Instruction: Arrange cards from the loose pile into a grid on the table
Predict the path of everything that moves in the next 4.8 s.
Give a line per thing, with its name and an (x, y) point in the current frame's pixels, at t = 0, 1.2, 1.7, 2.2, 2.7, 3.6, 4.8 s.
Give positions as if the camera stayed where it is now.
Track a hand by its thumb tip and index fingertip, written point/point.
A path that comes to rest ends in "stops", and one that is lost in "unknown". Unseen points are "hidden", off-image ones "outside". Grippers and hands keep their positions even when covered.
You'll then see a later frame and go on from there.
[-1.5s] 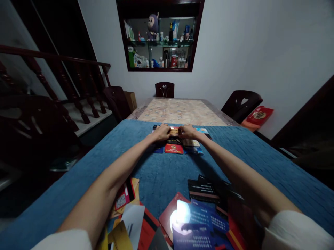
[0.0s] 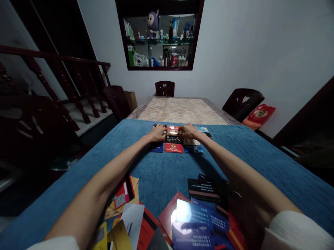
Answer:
red card: (123, 194) (123, 194) (130, 187) (139, 186) (141, 188) (146, 178) (139, 174)
left hand: (165, 135)/(167, 134) (134, 175)/(139, 168) (131, 186)/(135, 173) (141, 182)/(138, 175) (139, 176)/(139, 177) (134, 175)/(143, 167) (142, 181)/(146, 176)
right hand: (178, 135)/(178, 132) (165, 169)/(161, 164) (151, 192)/(147, 185) (144, 199)/(145, 184) (144, 195)/(147, 186) (159, 172)/(154, 168) (151, 178)/(151, 177)

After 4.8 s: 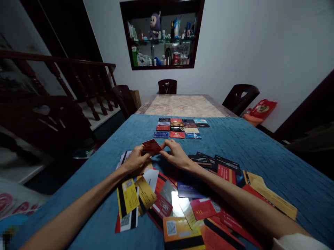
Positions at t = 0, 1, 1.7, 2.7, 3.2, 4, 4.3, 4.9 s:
red card: (153, 147) (159, 150) (165, 151) (174, 126) (203, 122) (208, 128) stops
left hand: (155, 152)/(157, 151) (152, 154)/(154, 155) (158, 152)/(163, 148) (164, 127)/(169, 122) (193, 128)/(198, 119) (203, 131)/(202, 128) (201, 131)/(200, 130) (202, 130)/(200, 131)
right hand: (161, 152)/(161, 151) (167, 147)/(159, 144) (174, 149)/(171, 147) (184, 126)/(179, 120) (210, 126)/(204, 118) (215, 131)/(211, 128) (213, 132)/(209, 128) (211, 132)/(209, 130)

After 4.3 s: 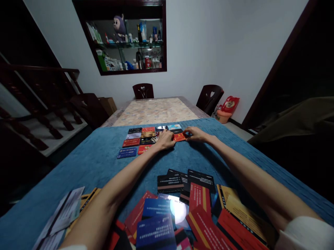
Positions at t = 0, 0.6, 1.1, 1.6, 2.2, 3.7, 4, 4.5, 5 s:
black card: (170, 183) (170, 183) (170, 183) (170, 183) (171, 182) (167, 171) stops
left hand: (174, 141)/(174, 140) (175, 140)/(174, 141) (176, 140)/(175, 139) (170, 160)/(171, 158) (163, 184)/(166, 181) (156, 172)/(164, 170) (156, 172)/(165, 169) (153, 169)/(163, 165) (154, 169)/(163, 162)
right hand: (186, 139)/(182, 135) (185, 140)/(183, 137) (185, 139)/(183, 135) (184, 149)/(180, 145) (176, 183)/(173, 174) (178, 170)/(171, 166) (176, 172)/(171, 167) (173, 176)/(169, 164) (174, 175)/(171, 164)

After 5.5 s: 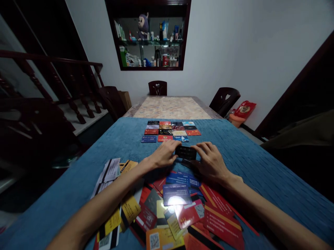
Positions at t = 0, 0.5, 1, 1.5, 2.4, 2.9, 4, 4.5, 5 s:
black card: (186, 153) (184, 150) (170, 133) (156, 121) (154, 122) stops
left hand: (176, 156)/(182, 148) (176, 155)/(181, 145) (162, 139)/(168, 130) (151, 125)/(155, 120) (149, 124)/(152, 123) (149, 125)/(152, 125) (152, 134)/(155, 133) (164, 160)/(168, 157) (175, 199)/(172, 185)
right hand: (193, 156)/(191, 148) (189, 156)/(187, 145) (175, 139)/(171, 129) (162, 125)/(159, 119) (157, 124)/(156, 122) (158, 124)/(156, 122) (167, 129)/(165, 128) (177, 149)/(175, 149) (179, 187)/(181, 179)

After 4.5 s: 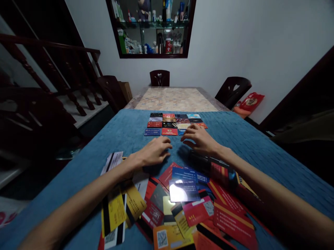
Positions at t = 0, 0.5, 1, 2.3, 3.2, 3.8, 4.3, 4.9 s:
dark blue card: (184, 190) (188, 187) (185, 183) (172, 166) (171, 155) (170, 154) (169, 151) (156, 134)
left hand: (169, 154)/(173, 151) (182, 196)/(178, 181) (183, 204)/(178, 188) (168, 174)/(166, 166) (160, 154)/(167, 153) (163, 160)/(166, 152) (162, 158)/(165, 146) (150, 140)/(153, 131)
right hand: (183, 143)/(180, 143) (186, 183)/(188, 175) (187, 192)/(185, 175) (179, 172)/(176, 168) (182, 157)/(173, 151) (179, 161)/(173, 148) (177, 158)/(171, 145) (163, 141)/(159, 131)

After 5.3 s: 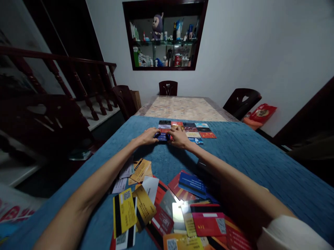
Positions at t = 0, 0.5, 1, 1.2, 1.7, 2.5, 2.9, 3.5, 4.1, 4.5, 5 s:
pale lavender card: (127, 172) (127, 172) (127, 172) (127, 172) (127, 172) (124, 172) (122, 172) (137, 166) (139, 163) (143, 159) (143, 155)
left hand: (157, 141)/(161, 134) (158, 142)/(161, 136) (158, 142)/(159, 138) (158, 142)/(159, 138) (154, 142)/(156, 139) (131, 156)/(134, 156) (134, 156)/(134, 157) (141, 163)/(144, 159) (139, 155)/(144, 155) (140, 154)/(147, 147) (141, 149)/(148, 144)
right hand: (169, 142)/(166, 135) (169, 143)/(166, 137) (168, 143)/(166, 137) (168, 143)/(165, 137) (168, 143)/(165, 137) (130, 176)/(127, 169) (136, 179)/(137, 169) (152, 169)/(150, 161) (155, 156)/(153, 158) (158, 152)/(153, 149) (155, 155)/(154, 144)

